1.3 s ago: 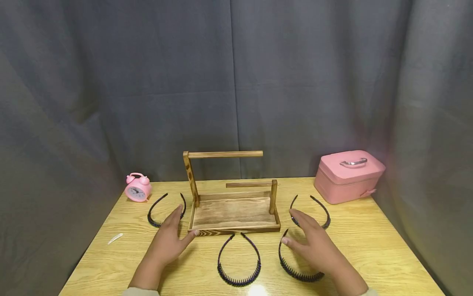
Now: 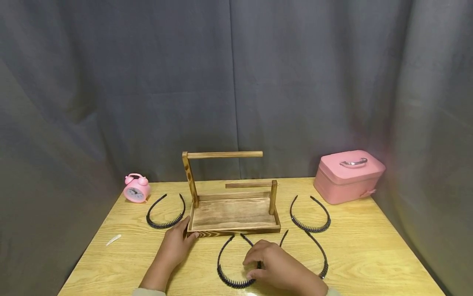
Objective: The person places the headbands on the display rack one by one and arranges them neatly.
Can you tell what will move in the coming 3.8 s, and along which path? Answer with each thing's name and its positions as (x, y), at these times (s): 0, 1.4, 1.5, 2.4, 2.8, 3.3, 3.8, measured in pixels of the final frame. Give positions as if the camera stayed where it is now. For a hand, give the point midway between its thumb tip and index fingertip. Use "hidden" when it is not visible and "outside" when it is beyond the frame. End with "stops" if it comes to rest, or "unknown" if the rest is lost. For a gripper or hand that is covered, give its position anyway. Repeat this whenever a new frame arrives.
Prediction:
dark toothed headband: (238, 284) (233, 265) (236, 259) (297, 144) (275, 143) (243, 151) (217, 155)
right hand: (245, 265) (247, 259) (252, 256) (299, 162) (275, 150) (245, 156) (220, 159)

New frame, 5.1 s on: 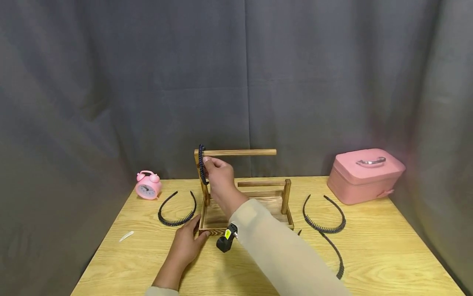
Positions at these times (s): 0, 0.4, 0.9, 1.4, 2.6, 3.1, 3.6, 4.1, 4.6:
dark toothed headband: (340, 272) (340, 272) (340, 272) (340, 272) (321, 283) (311, 249) (319, 171) (300, 132) (259, 141)
right hand: (206, 158) (208, 158) (235, 173) (298, 219) (329, 277) (326, 257) (327, 183) (305, 142) (262, 146)

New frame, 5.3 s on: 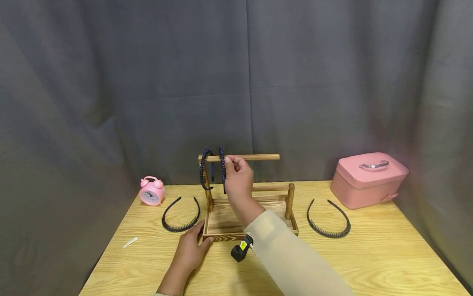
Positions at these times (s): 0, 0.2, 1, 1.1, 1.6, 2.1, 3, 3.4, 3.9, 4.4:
dark toothed headband: (222, 159) (219, 162) (215, 162) (214, 162) (214, 160) (212, 162) stops
dark toothed headband: (330, 235) (330, 235) (330, 235) (330, 235) (330, 235) (330, 235) (330, 235) (330, 235) (340, 231) (328, 224)
right hand: (227, 158) (224, 160) (220, 163) (220, 163) (219, 164) (217, 165) (275, 206) (332, 218) (331, 226) (325, 225)

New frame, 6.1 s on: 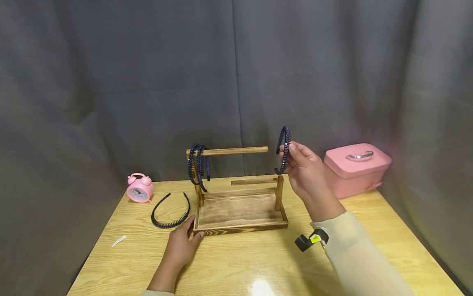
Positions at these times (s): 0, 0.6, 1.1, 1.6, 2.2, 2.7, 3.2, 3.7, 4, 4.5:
dark toothed headband: (287, 138) (245, 146) (225, 150) (218, 152) (212, 156) stops
right hand: (287, 146) (248, 146) (228, 151) (221, 152) (216, 155) (213, 157) (215, 159) (214, 160) (221, 161) (264, 198)

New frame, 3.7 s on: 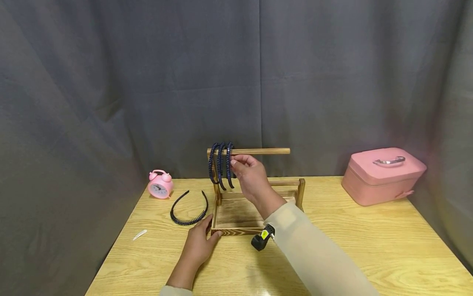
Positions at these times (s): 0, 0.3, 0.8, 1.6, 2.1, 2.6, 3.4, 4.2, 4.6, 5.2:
dark toothed headband: (187, 222) (187, 222) (187, 222) (187, 222) (187, 222) (187, 222) (187, 234) (192, 276) (228, 294) (276, 290)
left hand: (219, 217) (219, 217) (219, 218) (219, 217) (219, 217) (205, 215) (187, 232) (193, 269) (221, 287) (270, 280)
right hand: (234, 160) (240, 162) (284, 201) (299, 224) stops

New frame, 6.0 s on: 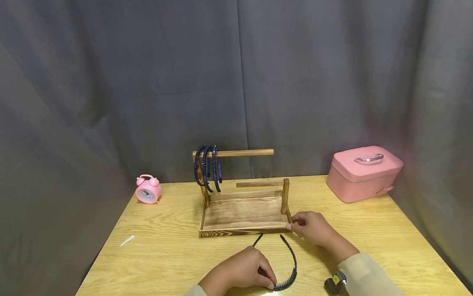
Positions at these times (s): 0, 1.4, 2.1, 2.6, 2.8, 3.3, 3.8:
dark toothed headband: (282, 286) (273, 286) stops
left hand: (274, 278) (206, 220) stops
right hand: (285, 221) (286, 221) (286, 221) (290, 223) (294, 234) (284, 272) (282, 277)

